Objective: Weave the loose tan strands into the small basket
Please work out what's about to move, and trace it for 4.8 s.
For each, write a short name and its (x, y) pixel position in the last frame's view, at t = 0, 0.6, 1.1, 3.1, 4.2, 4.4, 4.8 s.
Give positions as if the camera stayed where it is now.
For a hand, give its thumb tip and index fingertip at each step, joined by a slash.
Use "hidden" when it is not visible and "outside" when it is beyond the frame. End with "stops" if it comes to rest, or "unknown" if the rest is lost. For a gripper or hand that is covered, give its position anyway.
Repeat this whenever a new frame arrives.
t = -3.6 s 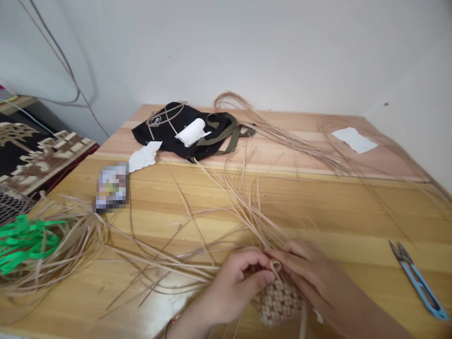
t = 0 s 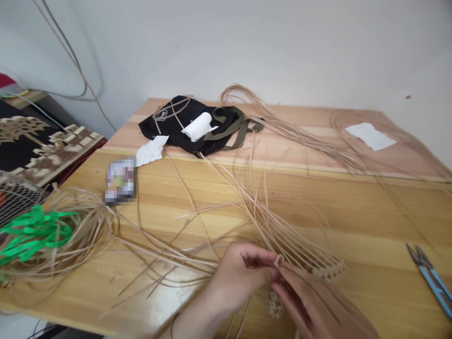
partly woven tan basket: (281, 292) (285, 296) (289, 303) (285, 304) (291, 306) (291, 305) (293, 300)
left hand: (289, 278)/(288, 268) (289, 267)/(282, 264) (297, 281)/(285, 276) (283, 280)/(290, 276) (284, 276)/(301, 269) (285, 281)/(290, 254) (289, 283)/(280, 253)
right hand: (294, 298)/(278, 280) (292, 280)/(282, 280) (288, 267)/(285, 279) unknown

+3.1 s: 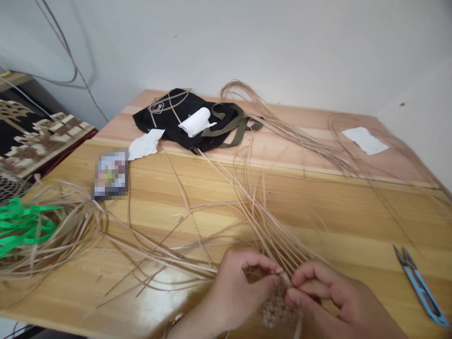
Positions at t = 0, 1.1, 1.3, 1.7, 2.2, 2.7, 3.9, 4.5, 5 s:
partly woven tan basket: (279, 305) (285, 307) (285, 306) (287, 301) (286, 302) (291, 295) (296, 304) (293, 295) (280, 302)
left hand: (278, 281)/(284, 277) (279, 277)/(296, 271) (279, 282)/(286, 255) (283, 284)/(275, 254) (295, 293)/(279, 276) (281, 291)/(275, 276) (278, 286)/(275, 278) (280, 285)/(273, 277) (280, 281)/(271, 271)

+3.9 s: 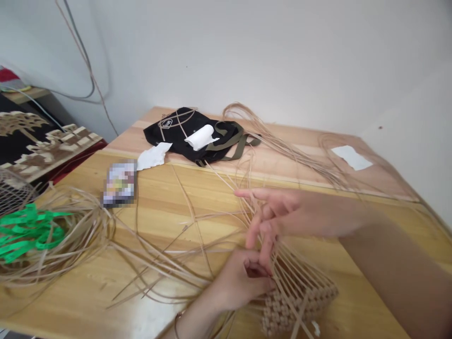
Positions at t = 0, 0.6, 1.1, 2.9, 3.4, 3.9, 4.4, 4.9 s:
partly woven tan basket: (295, 307) (292, 299) (280, 305) (283, 311) (286, 314) (283, 318) (285, 318) (292, 319)
left hand: (279, 291)/(276, 284) (280, 290)/(273, 283) (280, 285)/(272, 276) (288, 288)/(278, 293) (280, 284)/(278, 295) (274, 276)/(271, 297) (269, 266)/(270, 289) (293, 328)/(275, 296)
right hand: (256, 226)/(231, 194) (234, 190)/(246, 197) (273, 273)/(276, 290) unknown

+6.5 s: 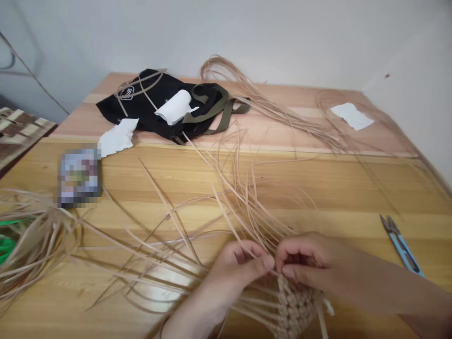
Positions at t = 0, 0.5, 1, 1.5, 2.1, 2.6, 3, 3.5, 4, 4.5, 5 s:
partly woven tan basket: (298, 305) (302, 312) (308, 309) (316, 326) hidden hidden hidden hidden hidden hidden hidden
left hand: (284, 265)/(273, 269) (286, 287)/(286, 285) (289, 303)/(290, 286) (297, 310)/(301, 303) (285, 330)/outside (276, 328)/(289, 330) outside outside (263, 337)/outside (266, 323)/outside (256, 334)/outside
right hand: (281, 270)/(280, 284) (292, 278)/(297, 293) (297, 269)/(300, 288) (300, 311)/(316, 312) (293, 336)/(303, 324) (299, 325)/(290, 337) outside outside outside outside outside

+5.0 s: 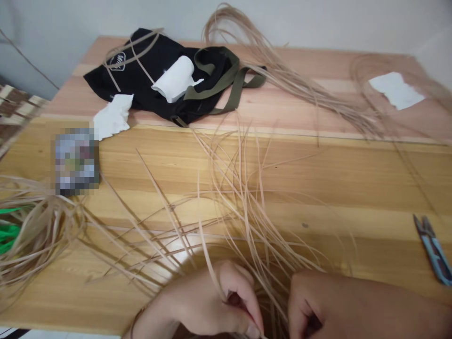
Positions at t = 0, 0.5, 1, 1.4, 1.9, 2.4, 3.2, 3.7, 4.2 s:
partly woven tan basket: hidden hidden (326, 337) (327, 338) (331, 333) outside outside outside outside
left hand: outside outside outside/(306, 324) outside outside/(305, 336) outside (252, 313)/(262, 323) outside outside
right hand: outside (305, 331)/(301, 323) (314, 313)/(310, 316) (318, 322)/(315, 326) (306, 280)/(301, 290) (311, 323)/(303, 337) outside outside outside

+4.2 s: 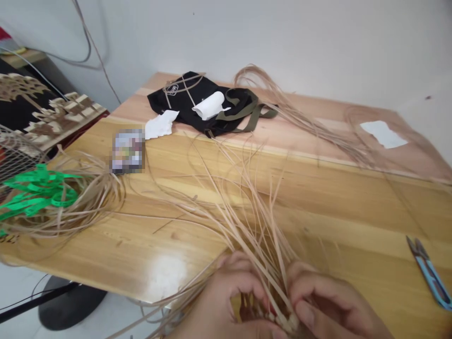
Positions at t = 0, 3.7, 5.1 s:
partly woven tan basket: (272, 315) (284, 227) hidden
left hand: outside/(275, 324) (271, 243)/(273, 218) unknown

